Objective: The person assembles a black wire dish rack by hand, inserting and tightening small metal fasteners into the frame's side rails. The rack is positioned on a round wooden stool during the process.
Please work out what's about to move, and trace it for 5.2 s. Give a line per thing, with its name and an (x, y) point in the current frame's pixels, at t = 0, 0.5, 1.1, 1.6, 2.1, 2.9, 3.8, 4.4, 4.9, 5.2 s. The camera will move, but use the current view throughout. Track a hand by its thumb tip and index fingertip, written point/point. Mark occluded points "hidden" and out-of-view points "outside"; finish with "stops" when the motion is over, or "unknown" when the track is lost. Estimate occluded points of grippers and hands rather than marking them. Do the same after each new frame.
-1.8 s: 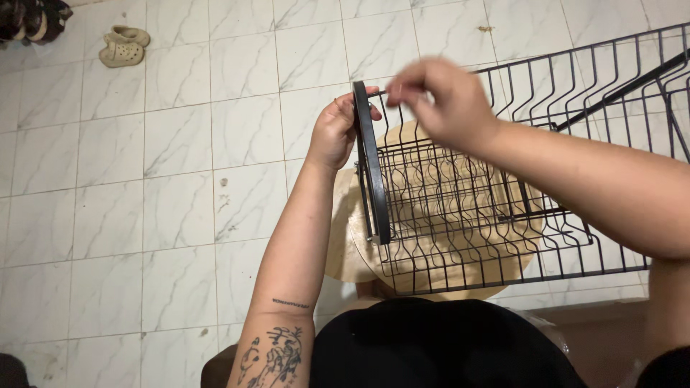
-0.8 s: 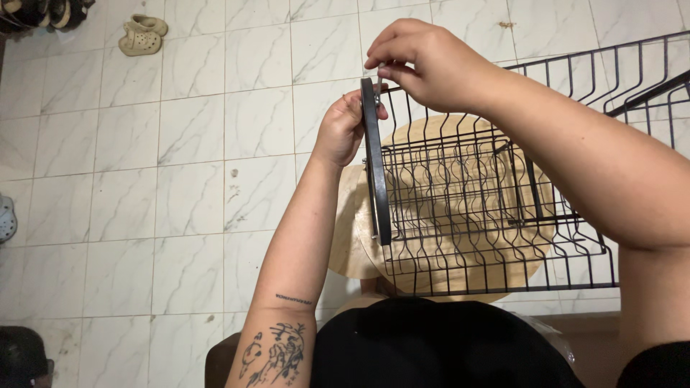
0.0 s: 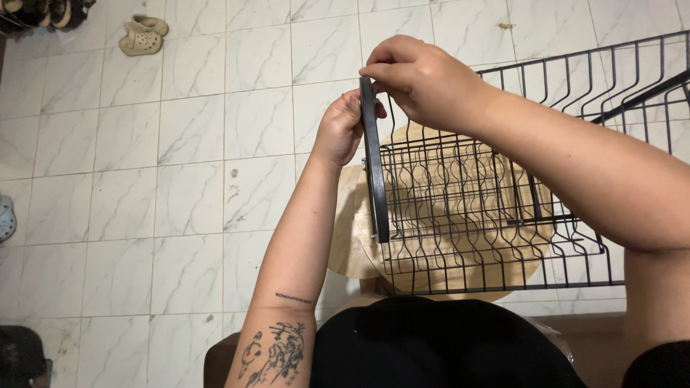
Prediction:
black wire dish rack: (510, 179) (512, 180) (511, 180) (510, 180) (510, 194) (512, 195) (515, 180) stops
left hand: (354, 94)/(381, 90) (352, 93)/(379, 89) (352, 92)/(381, 91) (352, 94)/(379, 91) (352, 93)/(379, 87) (353, 94)/(379, 86) (353, 95)/(360, 81) (368, 158)/(374, 151) (385, 154)/(392, 153) (384, 152)/(392, 153)
right hand: (384, 86)/(363, 73) (382, 90)/(372, 76) (378, 88)/(362, 71) (379, 97)/(372, 78) (385, 136)/(378, 131) (396, 154)/(379, 148) (377, 97)/(384, 107) (379, 103)/(378, 108) (381, 108)/(389, 108) (380, 102)/(385, 109)

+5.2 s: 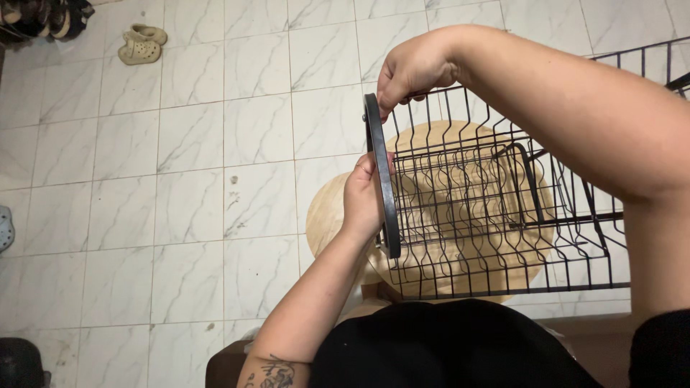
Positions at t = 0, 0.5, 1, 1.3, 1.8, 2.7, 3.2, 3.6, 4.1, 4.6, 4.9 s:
black wire dish rack: (517, 186) (519, 187) (519, 189) (519, 189) (517, 186) (515, 191) (532, 174) (532, 179) (536, 179) (535, 182) (531, 185)
small flat metal wrench: hidden hidden hidden hidden (387, 93) (380, 105) (384, 115) (386, 123) (390, 134) stops
right hand: (382, 111)/(387, 117) (382, 116)/(390, 117) (383, 125)/(385, 122) (386, 100)/(383, 95) (385, 75)/(380, 63) (380, 88)/(385, 80) (376, 113)/(383, 112) (380, 135)/(388, 131) (385, 144)/(391, 130) (383, 140)/(394, 139) (380, 143)/(390, 140)

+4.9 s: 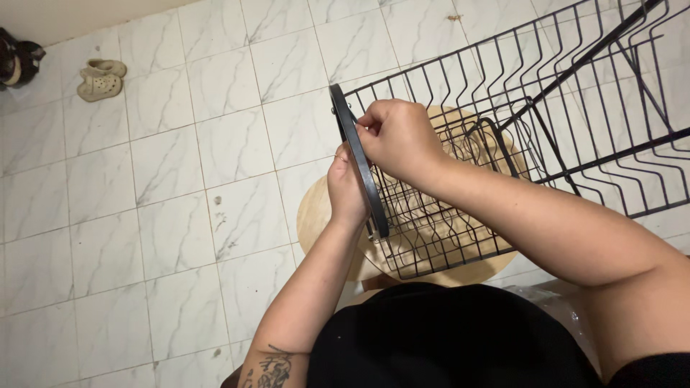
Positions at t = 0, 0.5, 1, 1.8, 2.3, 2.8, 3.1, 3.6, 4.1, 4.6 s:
left hand: (358, 144)/(369, 145) (361, 149)/(368, 141) (356, 151)/(365, 145) (347, 149)/(364, 144) (345, 143)/(352, 138) (353, 128)/(356, 124) (351, 129)/(356, 125) (341, 133)/(355, 128) (352, 127)/(354, 127) (351, 124)/(355, 124)
right hand: (353, 130)/(362, 126) (358, 130)/(365, 131) (352, 129)/(359, 132) (357, 134)/(360, 133) (359, 132)/(363, 133) (357, 132)/(359, 129) (358, 142)/(355, 134) (361, 142)/(357, 132) (357, 137)/(351, 138) (357, 137)/(348, 135)

